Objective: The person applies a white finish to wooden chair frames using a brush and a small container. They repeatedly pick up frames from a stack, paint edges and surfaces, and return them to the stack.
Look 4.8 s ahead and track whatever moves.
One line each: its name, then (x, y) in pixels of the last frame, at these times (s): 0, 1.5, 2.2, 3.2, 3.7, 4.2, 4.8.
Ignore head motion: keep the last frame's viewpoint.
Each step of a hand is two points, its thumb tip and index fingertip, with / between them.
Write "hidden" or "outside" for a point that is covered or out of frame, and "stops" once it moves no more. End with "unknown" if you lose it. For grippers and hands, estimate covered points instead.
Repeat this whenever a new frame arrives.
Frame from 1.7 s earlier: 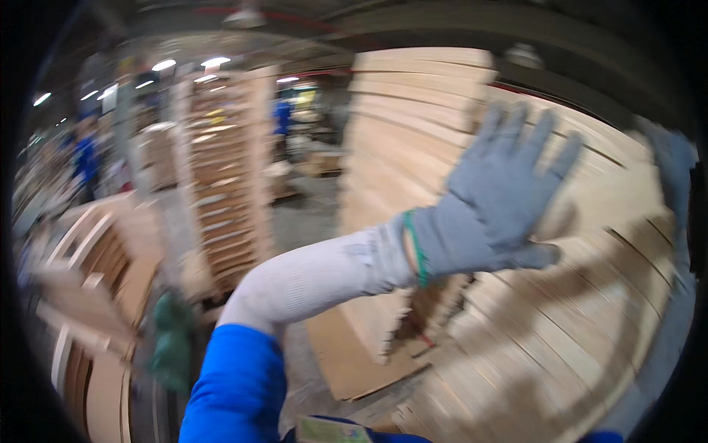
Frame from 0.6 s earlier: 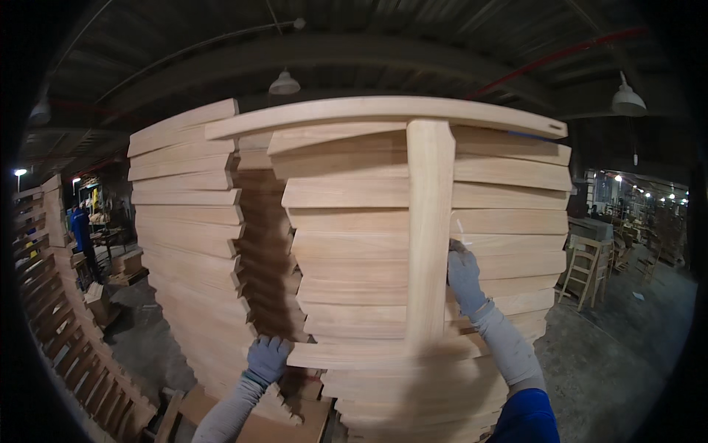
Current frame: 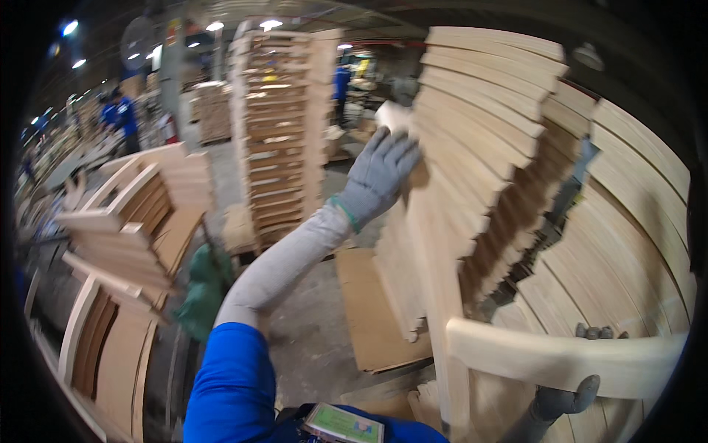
H-shaped wooden chair frame: (564, 360) (60, 326) (59, 315) (54, 315) (72, 275) stops
right hand: (596, 379)/(620, 328) (75, 336)/(73, 342) (70, 344)/(76, 349) (106, 353)/(107, 340) (287, 304)/(299, 284) unknown

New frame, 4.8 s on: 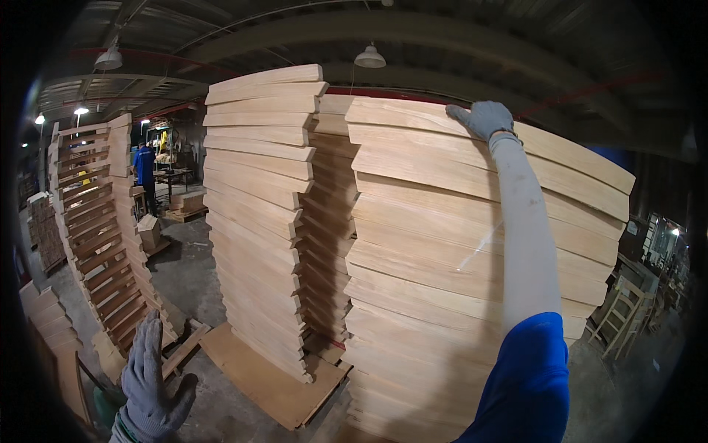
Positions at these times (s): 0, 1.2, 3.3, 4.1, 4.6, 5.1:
H-shaped wooden chair frame: (487, 127) (491, 218) hidden hidden hidden hidden
left hand: (180, 386)/(151, 322) (341, 358)/(337, 331) unknown
right hand: (449, 107)/(479, 122) (497, 241)/(493, 237) unknown

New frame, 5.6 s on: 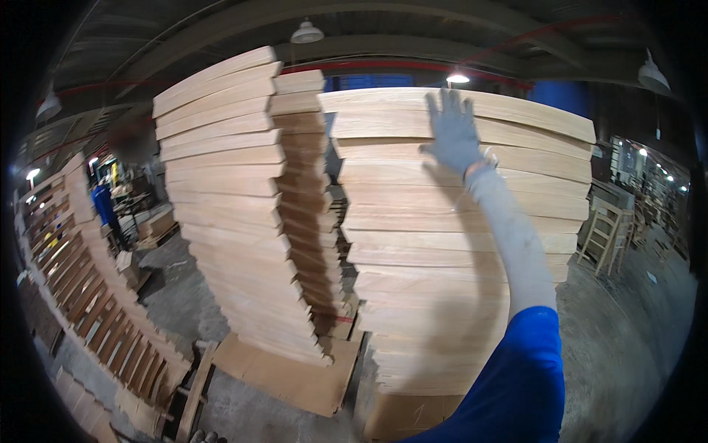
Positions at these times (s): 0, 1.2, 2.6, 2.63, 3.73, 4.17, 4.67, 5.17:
H-shaped wooden chair frame: (459, 105) (468, 192) hidden hidden hidden hidden hidden hidden
left hand: outside/(198, 432) (373, 252)/(383, 253) unknown
right hand: (421, 149)/(431, 98) (471, 240)/(493, 217) unknown

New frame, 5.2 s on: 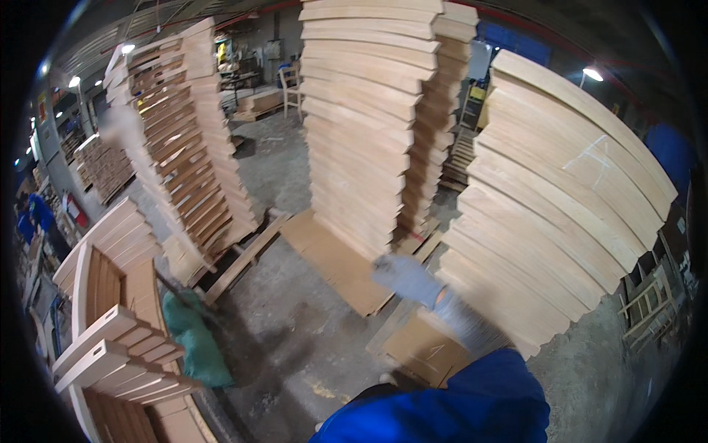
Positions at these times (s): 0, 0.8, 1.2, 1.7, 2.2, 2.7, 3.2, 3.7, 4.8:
H-shaped wooden chair frame: (592, 111) (594, 110) (607, 138) (573, 172) (526, 189) (329, 104) hidden hidden hidden
left hand: outside (308, 323)/(300, 298) (449, 208)/(425, 146) (570, 165)/(564, 170) (535, 193)/(527, 192) (409, 178)/(338, 140) unknown
right hand: (375, 278)/(377, 265) (552, 83)/(573, 102) (549, 242)/(583, 222) (501, 284)/(514, 283) (524, 309)/(515, 308) (439, 282)/(446, 245) (270, 329)/(259, 294) (121, 334)/(114, 306) (142, 372)/(133, 345)

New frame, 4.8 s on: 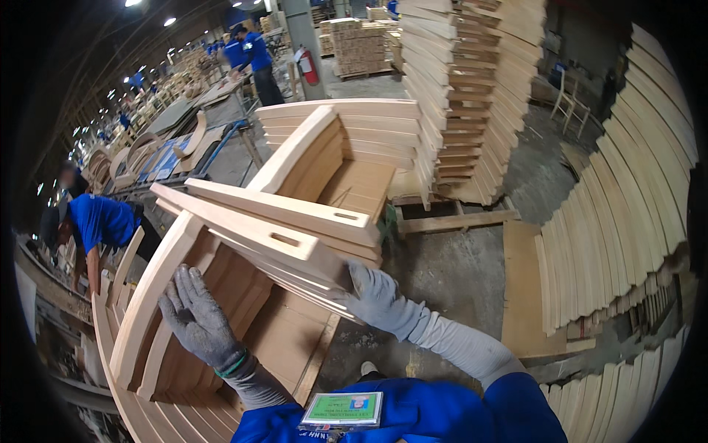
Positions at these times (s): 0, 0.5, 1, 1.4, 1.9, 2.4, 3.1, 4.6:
H-shaped wooden chair frame: (290, 150) (290, 150) (290, 150) (290, 150) (294, 141) (270, 140) (265, 151) (265, 151)
small cup of white finish: hidden hidden (320, 223) (320, 223) (320, 223) (320, 223) (319, 231) (397, 236)
thin stick brush: hidden hidden (338, 198) (338, 198) (338, 198) (338, 198) (332, 205) (389, 160)
left hand: (162, 300)/(170, 277) (437, 321)/(394, 285) (371, 240)/(315, 251) (356, 250)/(318, 254) (379, 269)/(350, 277) (310, 228)/(289, 243) (318, 246)/(318, 245) (406, 267)/(360, 264)
right hand: (334, 293)/(349, 264) (536, 373)/(540, 363) (511, 299)/(510, 294) (471, 198)/(469, 194) (419, 124)/(421, 122) (381, 103)/(381, 102) (332, 197)/(332, 204) (380, 160)/(372, 153)

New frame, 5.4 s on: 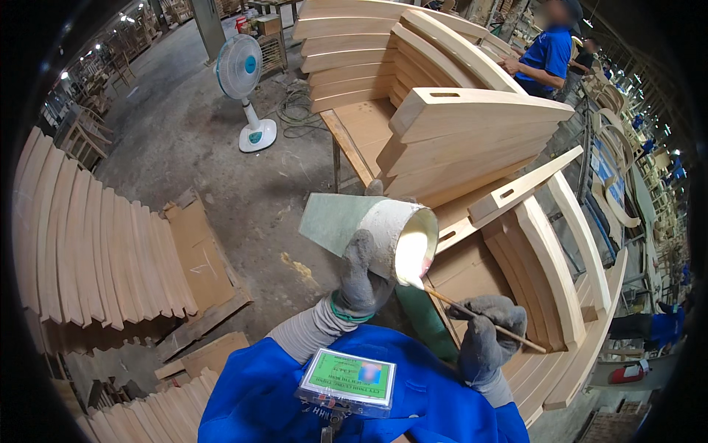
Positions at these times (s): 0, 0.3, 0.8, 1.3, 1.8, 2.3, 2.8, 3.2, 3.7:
small cup of white finish: (396, 240) (390, 243) (337, 254) (328, 251) (312, 249) (306, 253) (302, 253) (308, 251) (323, 294)
thin stick brush: (478, 317) (490, 270) (491, 223) (497, 215) (490, 217) (480, 217) (478, 217) (478, 217) (495, 213)
left hand: (352, 232)/(398, 203) (352, 224)/(401, 215) (297, 235)/(338, 226) (288, 234)/(328, 223) (269, 235)/(305, 220) (263, 238)/(302, 220) (259, 239)/(298, 222) (263, 238)/(302, 218) (260, 284)/(295, 251)
right hand: (477, 319)/(488, 315) (509, 264)/(507, 264) (483, 219)/(482, 222) (494, 211)/(495, 211) (481, 216)/(481, 217) (471, 217)/(476, 218) (464, 218)/(472, 220) (467, 220)/(472, 223) (492, 214)/(485, 206)

